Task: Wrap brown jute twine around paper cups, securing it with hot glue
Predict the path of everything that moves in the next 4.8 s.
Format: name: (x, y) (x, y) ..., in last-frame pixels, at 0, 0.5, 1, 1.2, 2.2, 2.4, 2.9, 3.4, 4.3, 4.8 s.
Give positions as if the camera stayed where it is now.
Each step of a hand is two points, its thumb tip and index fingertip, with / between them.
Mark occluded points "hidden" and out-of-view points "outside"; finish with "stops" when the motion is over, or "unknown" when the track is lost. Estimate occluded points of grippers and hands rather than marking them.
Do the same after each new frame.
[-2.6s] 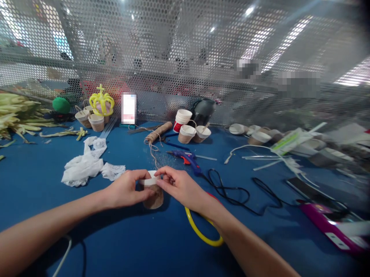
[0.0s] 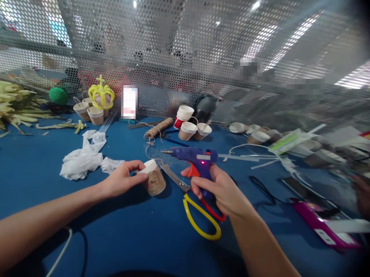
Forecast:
twine-wrapped paper cup: (153, 178) (152, 173) stops
blue hot glue gun: (198, 162) (189, 179) (187, 183) (186, 185) (183, 189) (184, 185) (185, 187) (179, 191) (186, 184) (187, 181)
left hand: (149, 176)/(145, 180) (148, 174)/(146, 179) (148, 173)/(146, 178) (148, 174)/(146, 178) (148, 175)/(149, 170) (146, 174)/(149, 164) (145, 175)/(150, 163) (146, 175)/(150, 162) stops
right hand: (191, 175)/(188, 171) (179, 186)/(177, 190) unknown

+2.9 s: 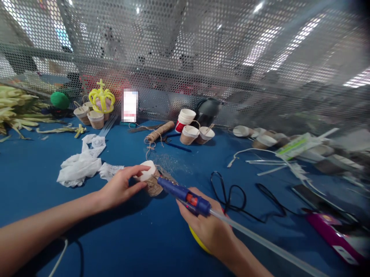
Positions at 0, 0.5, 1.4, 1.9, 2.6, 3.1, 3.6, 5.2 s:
blue hot glue gun: (186, 198) (180, 202) (187, 195) (188, 191) (190, 186) (188, 191) (182, 196) (189, 193)

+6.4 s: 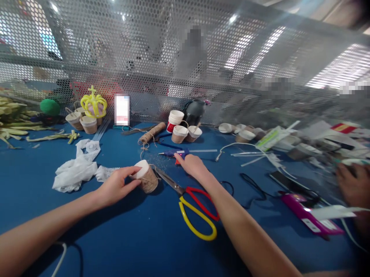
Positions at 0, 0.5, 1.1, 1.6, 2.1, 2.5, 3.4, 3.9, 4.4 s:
twine-wrapped paper cup: (146, 177) (145, 179) (147, 187) (147, 189) (148, 192) (150, 197) (146, 197) stops
brown jute twine strand: (142, 153) (151, 177) (154, 171) (155, 170) (156, 171) (153, 167) stops
left hand: (140, 180)/(144, 173) (139, 180)/(145, 172) (142, 184)/(149, 177) (142, 185)/(148, 179) (140, 188)/(148, 180) (141, 191)/(147, 183) (149, 196)/(147, 193) (147, 194)/(143, 194) (146, 191)/(145, 195)
right hand: (176, 155)/(180, 160) (153, 181)/(156, 182) (159, 173)/(161, 179) (159, 175)/(160, 180) (160, 177)/(163, 180) (159, 180)/(151, 175) (152, 187)/(150, 189) (152, 186)/(150, 185) (149, 189)/(147, 189)

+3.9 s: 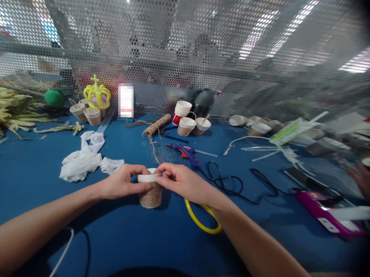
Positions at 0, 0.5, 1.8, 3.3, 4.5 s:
twine-wrapped paper cup: (150, 190) (149, 190) (155, 182) (151, 169) (148, 167)
blue hot glue gun: (186, 152) (186, 152) (186, 151) (190, 168) hidden
brown jute twine strand: (157, 160) (158, 160) (146, 145) stops
left hand: (151, 186)/(147, 186) (150, 184)/(150, 188) (149, 178)/(144, 180) (146, 174)/(144, 178) (145, 170)/(142, 175)
right hand: (157, 178)/(155, 178) (153, 181)/(152, 181) (186, 156)/(188, 158) (178, 177)/(176, 182) unknown

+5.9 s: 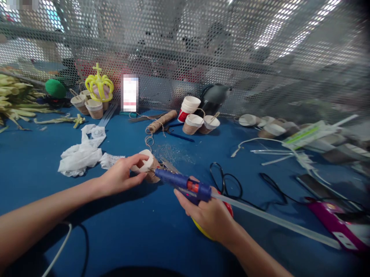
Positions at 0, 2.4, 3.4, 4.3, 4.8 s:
blue hot glue gun: (186, 185) (188, 183) (189, 182) (208, 154) (194, 143)
right hand: (188, 196)/(172, 192) (186, 195)/(172, 192) (189, 196)/(172, 194) (195, 158)/(194, 163) (188, 144)/(192, 155)

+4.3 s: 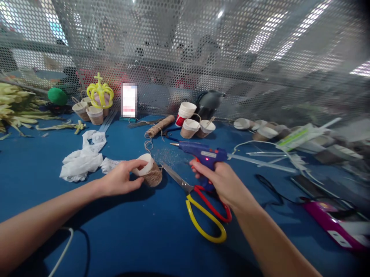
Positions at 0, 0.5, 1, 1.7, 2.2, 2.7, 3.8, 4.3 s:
twine-wrapped paper cup: (149, 171) (149, 175) (149, 183) (149, 189) (150, 192) (150, 202) (148, 209) (149, 210)
blue hot glue gun: (204, 157) (191, 146) (190, 154) stops
brown jute twine strand: (148, 146) (148, 146) (159, 175) (163, 171) (163, 169) (160, 166) (152, 169) (152, 170)
left hand: (141, 179)/(151, 170) (141, 178)/(150, 173) (142, 182)/(150, 178) (143, 187)/(152, 183) (144, 189)/(150, 184) (143, 193)/(148, 188) (140, 200)/(146, 194) (140, 200)/(146, 194)
right hand: (192, 161)/(192, 166) (186, 148)/(190, 159) (158, 184)/(162, 180) (167, 178)/(170, 184) (166, 179)/(166, 180) (166, 186)/(159, 179) (168, 201)/(162, 197) (168, 198)/(163, 197)

